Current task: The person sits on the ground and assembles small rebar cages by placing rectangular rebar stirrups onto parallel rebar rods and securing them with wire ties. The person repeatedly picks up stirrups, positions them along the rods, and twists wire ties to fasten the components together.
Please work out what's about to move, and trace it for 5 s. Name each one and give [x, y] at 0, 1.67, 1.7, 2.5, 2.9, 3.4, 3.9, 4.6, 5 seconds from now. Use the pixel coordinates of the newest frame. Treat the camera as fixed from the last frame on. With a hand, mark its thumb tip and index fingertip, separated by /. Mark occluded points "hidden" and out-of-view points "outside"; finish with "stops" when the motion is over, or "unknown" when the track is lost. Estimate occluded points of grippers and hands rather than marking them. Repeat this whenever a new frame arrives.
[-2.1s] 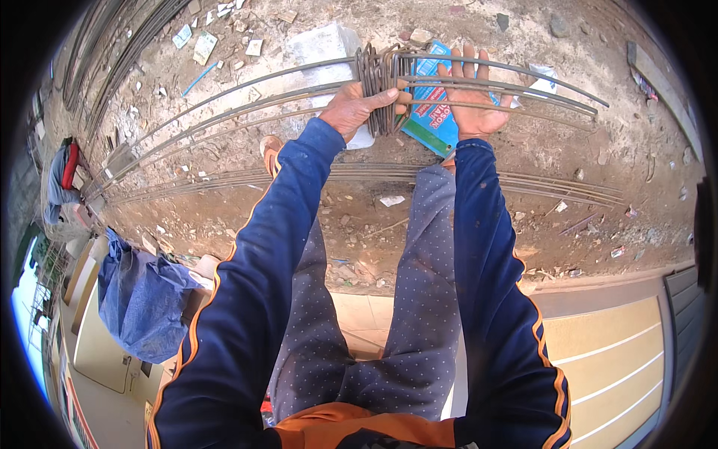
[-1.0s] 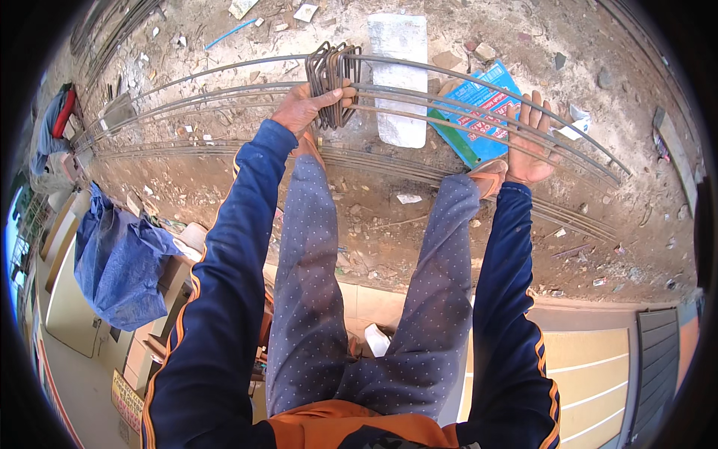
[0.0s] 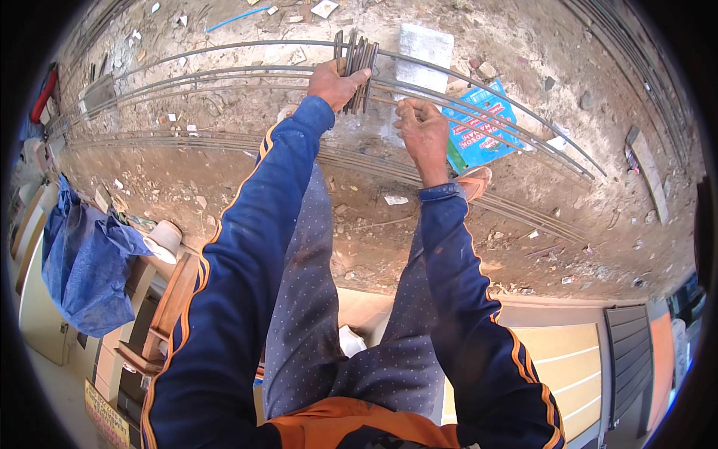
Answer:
bunch of rectangular rebar stirrups: [357, 73] [351, 73] [351, 73] [351, 73] [358, 73] [366, 59] [349, 60] [276, 58] [266, 54]
rectangular rebar stirrup: hidden [390, 87] [391, 87] [395, 82] [392, 72] [353, 73] stops
left hand: [365, 71]/[358, 72] [381, 125]/[379, 110] [385, 125]/[381, 110] [410, 129]/[395, 109] [360, 108]/[352, 109] [354, 81]/[352, 73] [249, 180]/[249, 169] [256, 90]/[257, 82] [277, 63]/[275, 69]
right hand: [398, 105]/[402, 105] [393, 33]/[432, 41] [393, 32]/[434, 41] [418, 36]/[454, 53] [387, 82]/[396, 69] [369, 78]/[392, 59] [353, 86]/[379, 81] [288, 83]/[302, 74] [287, 76]/[295, 71]

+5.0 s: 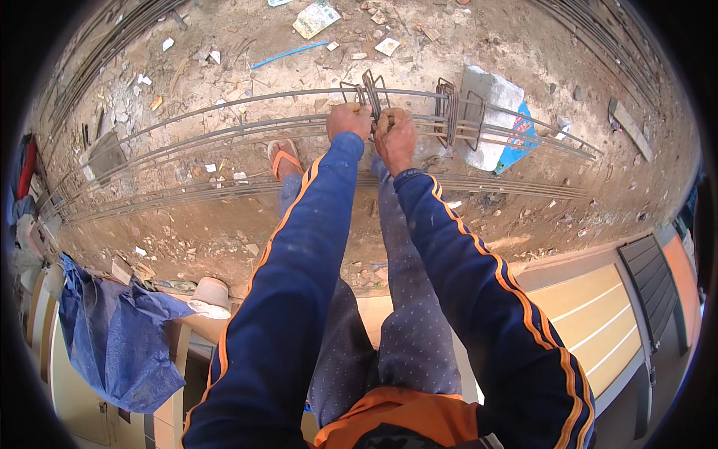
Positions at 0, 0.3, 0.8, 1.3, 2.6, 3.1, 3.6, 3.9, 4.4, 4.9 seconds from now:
bunch of rectangular rebar stirrups: [369, 98] [366, 103] [372, 106] [373, 113] stops
left hand: [366, 104]/[355, 108] [290, 104]/[284, 110] [223, 120]/[203, 117] [359, 139]/[360, 129] [361, 141]/[360, 131] [362, 142]/[359, 136] [360, 146]/[356, 141] [363, 147]/[358, 141] [366, 152]/[359, 140] [373, 153]/[362, 141]
right hand: [380, 116]/[384, 111] [382, 119]/[385, 108] [383, 125]/[388, 106] [419, 134]/[426, 131] [426, 130]/[422, 131] [449, 145]/[444, 143] [448, 142]/[439, 145] [471, 126]/[481, 127] [445, 106]/[461, 92] [380, 102]/[384, 88]

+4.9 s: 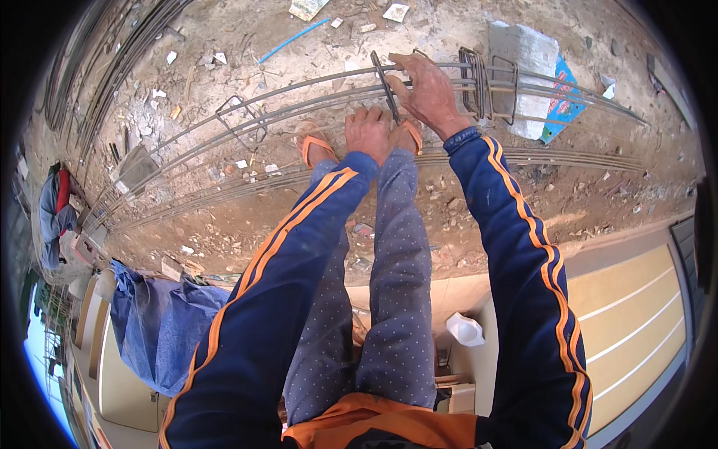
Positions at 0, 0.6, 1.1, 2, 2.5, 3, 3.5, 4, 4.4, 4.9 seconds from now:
bunch of rectangular rebar stirrups: [385, 86] [387, 88] [394, 87] [394, 83] [391, 83] [361, 84] [349, 87] [349, 88] [353, 85] [354, 85]
rectangular rebar stirrup: hidden hidden hidden hidden hidden [500, 92] [499, 89] [438, 84] [449, 83] [462, 88]
left hand: [401, 129]/[388, 118] [402, 125]/[392, 118] [403, 125]/[394, 116] [407, 120]/[390, 113] [394, 117]/[381, 112] [363, 118]/[350, 118] [352, 121]/[341, 120] [352, 120]/[341, 121] [355, 117]/[346, 113] [357, 107]/[350, 105]
right hand: [396, 72]/[398, 55] [382, 63]/[375, 55] [401, 77]/[395, 56] [489, 105]/[496, 97] [486, 104]/[494, 96] [431, 107]/[434, 98] [498, 109]/[502, 102] [449, 109]/[456, 102] [453, 104]/[458, 100] [425, 109]/[432, 100]

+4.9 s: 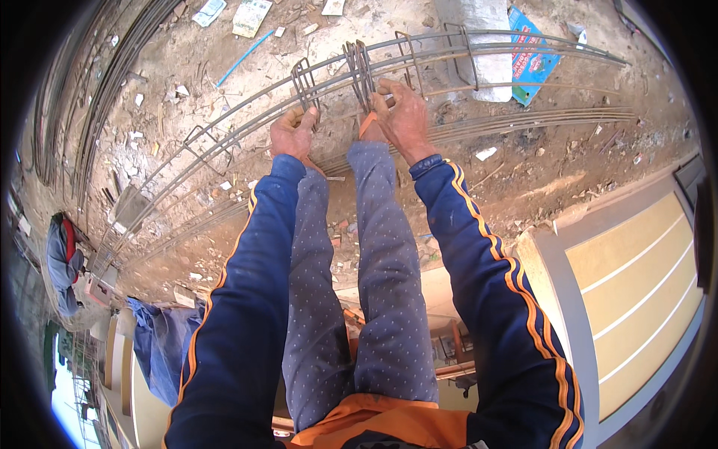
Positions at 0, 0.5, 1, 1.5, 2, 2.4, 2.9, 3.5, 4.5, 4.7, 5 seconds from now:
bunch of rectangular rebar stirrups: [305, 89] [243, 130] [246, 130] [246, 130] [256, 114] [260, 112] [252, 118] [250, 118] [235, 127] [232, 128] [208, 143]
rectangular rebar stirrup: hidden hidden hidden [363, 74] [363, 72] [370, 76] [372, 72] [366, 76] [388, 63] stops
rectangular rebar stirrup: hidden hidden hidden [344, 77] [351, 74] [326, 85] [331, 82] stops
left hand: [313, 110]/[308, 109] [267, 134]/[247, 139] [353, 95]/[346, 93] [306, 111]/[303, 111] [281, 124]/[276, 127] [279, 124]/[276, 127] [266, 132]/[263, 133] [267, 132]/[264, 134] [254, 140]/[253, 138] [245, 142]/[242, 143] [224, 151]/[223, 152]
right hand: [378, 95]/[384, 84] [359, 102]/[360, 92] [363, 99]/[365, 87] [374, 100]/[378, 87] [357, 104]/[362, 93] [327, 116]/[330, 106] [367, 97]/[371, 90] [350, 100]/[360, 90] [273, 142]/[277, 130] [252, 150]/[256, 139] [242, 150]/[244, 141]

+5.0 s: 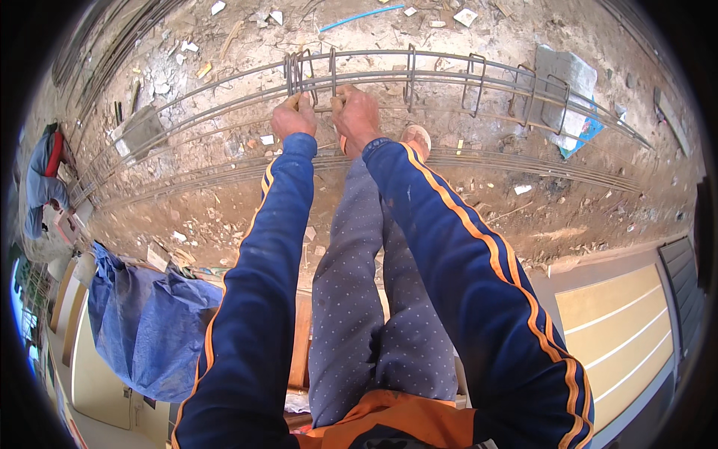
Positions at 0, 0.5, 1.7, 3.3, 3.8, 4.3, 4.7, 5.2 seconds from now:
bunch of rectangular rebar stirrups: [298, 76] [298, 80] [249, 88] [247, 92] [235, 90] [211, 100] [202, 104] [193, 108]
rectangular rebar stirrup: [409, 77] [409, 77] [409, 77] [362, 75] [335, 79] stops
rectangular rebar stirrup: [333, 72] [331, 75] [280, 85] [269, 91] stops
rectangular rebar stirrup: hidden hidden hidden hidden [255, 91] [229, 97] [227, 97] [223, 99]
left hand: [307, 94]/[300, 96] [305, 100]/[298, 99] [255, 106]/[250, 101] [251, 111]/[249, 106] [237, 108]/[235, 105] [212, 116]/[210, 114] [204, 119]/[202, 117] [196, 120]/[195, 119]
right hand: [334, 99]/[337, 93] [337, 103]/[343, 97] [293, 103]/[298, 97] [349, 106]/[362, 98] [260, 119]/[268, 109] [232, 113]/[235, 108] stops

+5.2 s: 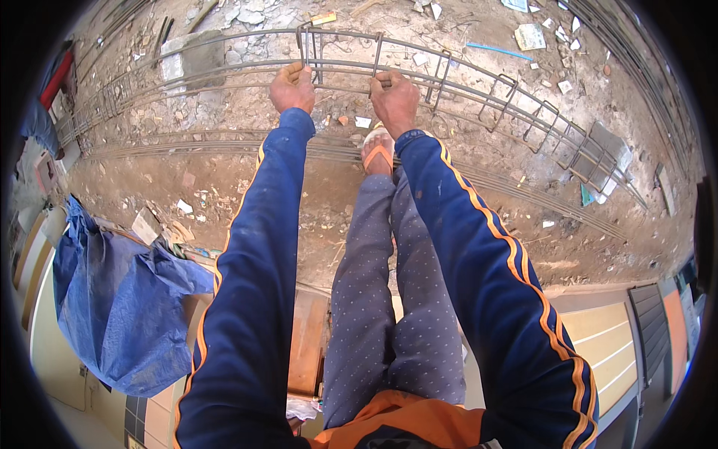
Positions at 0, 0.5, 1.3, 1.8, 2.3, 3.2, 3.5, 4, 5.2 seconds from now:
bunch of rectangular rebar stirrups: [309, 52] [283, 50] [272, 45] [281, 58] [281, 58] [281, 58] [281, 58] [281, 58] hidden
left hand: [309, 67]/[302, 65] [279, 63]/[273, 66] [262, 62]/[259, 61] [243, 127]/[240, 122] [208, 201]/[209, 196] [119, 173]/[126, 169] [126, 194]/[132, 188] [117, 191]/[123, 187] [81, 123]/[83, 121]
right hand: [375, 82]/[379, 81] [364, 114]/[371, 108] [321, 72]/[329, 66] [337, 104]/[350, 92] [249, 124]/[260, 116] [150, 125]/[159, 118] [138, 93]/[149, 80] [160, 80]/[169, 72] [80, 151]/[82, 143]

